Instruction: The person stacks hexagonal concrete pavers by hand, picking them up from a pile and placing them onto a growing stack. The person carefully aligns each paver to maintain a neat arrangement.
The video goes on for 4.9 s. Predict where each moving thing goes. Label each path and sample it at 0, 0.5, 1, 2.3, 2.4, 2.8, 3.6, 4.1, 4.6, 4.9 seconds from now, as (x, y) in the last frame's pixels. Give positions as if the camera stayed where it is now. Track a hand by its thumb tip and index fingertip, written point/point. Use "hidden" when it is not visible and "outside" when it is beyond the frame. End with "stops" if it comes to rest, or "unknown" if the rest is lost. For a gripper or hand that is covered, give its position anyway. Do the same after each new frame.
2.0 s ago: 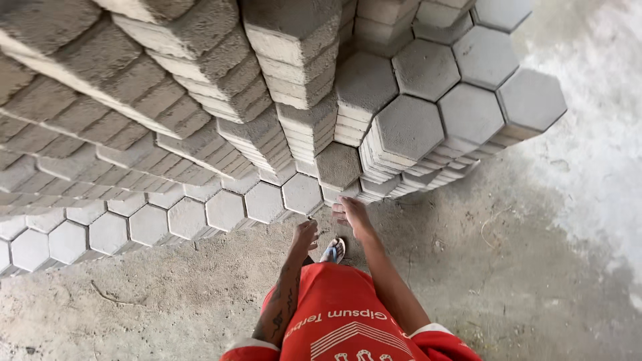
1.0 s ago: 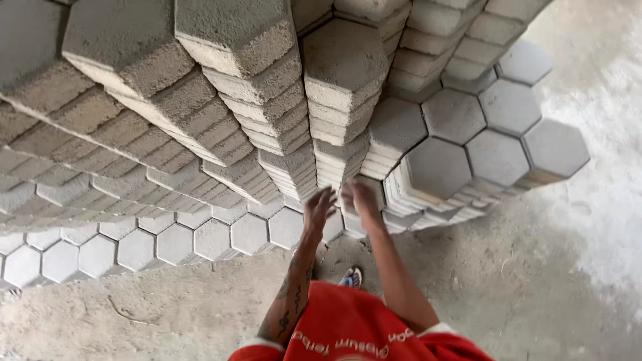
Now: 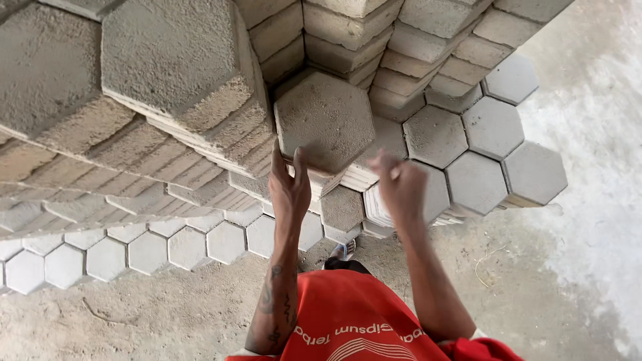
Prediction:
gray hexagonal concrete paver: (324, 120) (323, 125) (342, 191) (348, 214) (348, 212) (350, 202) (345, 208) stops
left hand: (303, 146)/(278, 140) (300, 161)/(276, 151) (305, 199)/(294, 175) (326, 211)/(325, 209) (326, 216)/(328, 216) (329, 205)/(329, 210) (316, 221)/(316, 225) (304, 172)/(300, 163) (295, 167)/(292, 161) (301, 158)/(288, 153)
right hand: (382, 152)/(371, 169) (345, 106)/(358, 113) (374, 208)/(389, 191) (364, 226)/(362, 229) (362, 220)/(355, 220) (364, 219)/(356, 223) (351, 231)/(357, 230) (363, 139)/(365, 135) (351, 154)/(358, 149) (372, 120)/(380, 121)

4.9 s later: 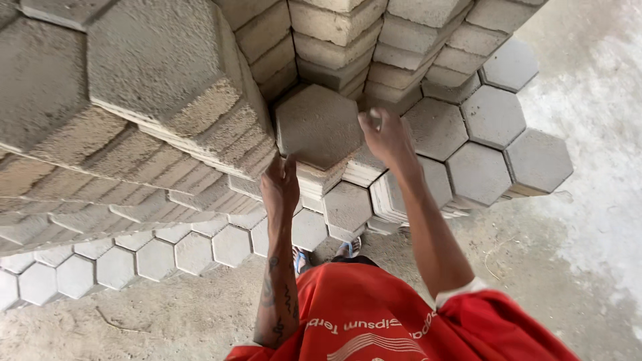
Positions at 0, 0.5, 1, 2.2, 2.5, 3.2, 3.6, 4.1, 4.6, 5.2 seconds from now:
gray hexagonal concrete paver: (317, 125) (318, 135) (336, 193) (352, 203) (352, 201) (340, 203) (340, 203) (340, 203) hidden hidden
gray hexagonal concrete paver: hidden hidden (309, 125) (309, 125) (309, 125) (309, 125) (312, 130) (320, 140) (335, 178) (355, 213)
left hand: (293, 158)/(281, 153) (295, 159)/(277, 148) (303, 206)/(292, 190) (332, 209)/(331, 215) (328, 204)/(332, 210) (315, 192)/(316, 190) (296, 164)/(287, 158) (302, 163)/(286, 156) (299, 188)/(296, 171) (326, 217)/(326, 202)
right hand: (362, 115)/(371, 115) (347, 120)/(360, 109) (356, 209)/(374, 199) (368, 216)/(359, 218) (371, 216)/(363, 224) (354, 143)/(362, 135) (330, 149)/(334, 153) (338, 126)/(349, 114) (356, 188)/(372, 176) (370, 224)/(384, 218)

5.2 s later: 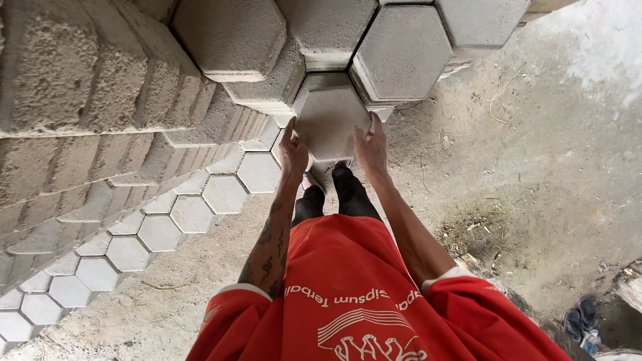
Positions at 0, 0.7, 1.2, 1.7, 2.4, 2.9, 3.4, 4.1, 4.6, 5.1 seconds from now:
gray hexagonal concrete paver: (332, 120) (331, 115) (330, 102) (316, 110) (316, 110) (316, 110) hidden hidden hidden hidden
gray hexagonal concrete paver: (229, 32) (229, 32) (229, 32) (229, 32) (254, 56) (264, 62) (330, 124) (336, 116) (333, 95) (330, 93)
left hand: (301, 136)/(294, 119) (321, 156)/(321, 127) (318, 140)/(319, 111) (283, 117)/(284, 108) (233, 92)/(225, 95) (235, 102)/(241, 97) (300, 130)/(288, 114) (322, 165)/(331, 136) (319, 138)/(326, 110) (317, 138)/(323, 107)
right hand: (354, 129)/(369, 114) (345, 149)/(342, 127) (344, 139)/(341, 112) (310, 46)/(310, 27) (289, 79)/(297, 83) (275, 23)/(281, 9) (365, 127)/(374, 117) (344, 165)/(348, 136) (351, 138)/(343, 110) (344, 136)/(343, 107)

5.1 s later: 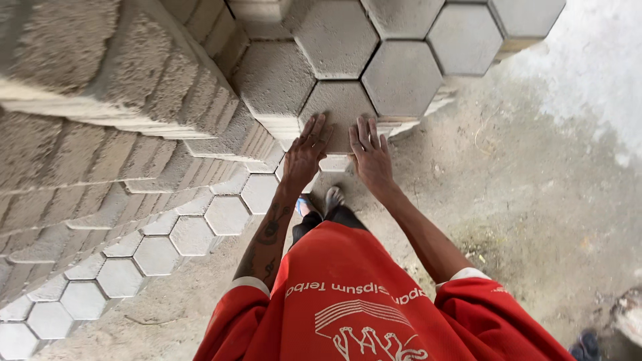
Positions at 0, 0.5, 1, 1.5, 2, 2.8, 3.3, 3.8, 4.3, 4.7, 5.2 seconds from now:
gray hexagonal concrete paver: (339, 115) (326, 138) stops
gray hexagonal concrete paver: outside outside outside outside (0, 43) (48, 62) (196, 151) (282, 223) (292, 175) (291, 169) (291, 163)
left hand: (325, 155)/(333, 127) (295, 179)/(276, 161) outside outside outside outside (123, 219)/(92, 186) (259, 227)/(250, 213) (274, 180)/(266, 168) (282, 186)/(272, 167) (277, 174)/(276, 162)
right hand: (349, 154)/(349, 127) (324, 167)/(323, 145) (60, 18)/outside outside/(52, 168) outside/(56, 50) outside (229, 190)/(242, 157) (295, 220)/(306, 217) (303, 175)/(310, 169) (287, 187)/(296, 168) (301, 180)/(294, 165)

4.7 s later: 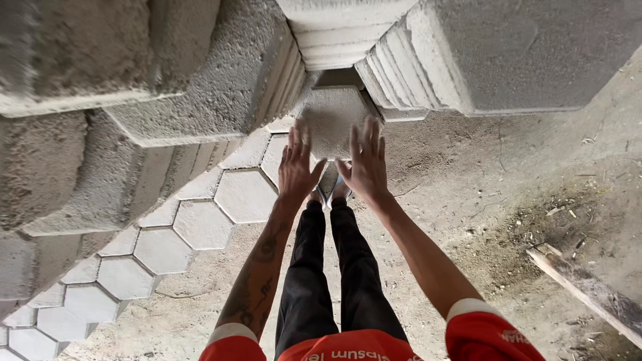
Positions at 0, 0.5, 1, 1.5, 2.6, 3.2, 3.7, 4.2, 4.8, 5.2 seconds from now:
gray hexagonal concrete paver: (336, 121) (333, 108) (331, 107) (331, 107) (331, 107) (331, 107) (331, 107) hidden hidden hidden
gray hexagonal concrete paver: hidden hidden hidden hidden hidden hidden (344, 228) (336, 127) (334, 119) (331, 103)
left hand: (327, 157)/(309, 125) (315, 134)/(313, 115) (314, 163)/(307, 133) outside/(229, 310) unknown
right hand: (337, 158)/(353, 124) (355, 139)/(344, 115) (354, 158)/(355, 129) unknown

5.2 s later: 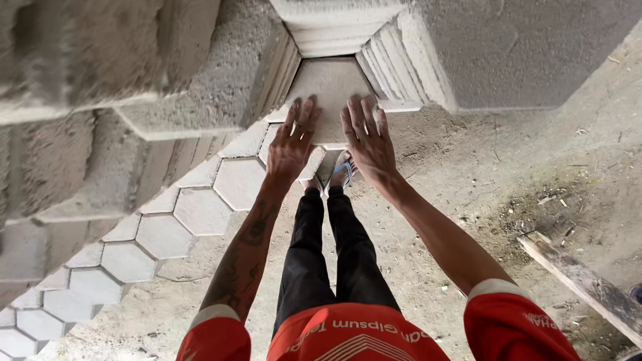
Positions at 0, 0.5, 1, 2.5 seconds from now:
gray hexagonal concrete paver: (332, 101) (333, 104) (314, 221) (314, 221)
left hand: (319, 136)/(320, 111) (313, 145)/(316, 124) (293, 258)/(272, 219) unknown
right hand: (355, 134)/(342, 110) (358, 144)/(351, 113) (325, 211)/(338, 151) unknown

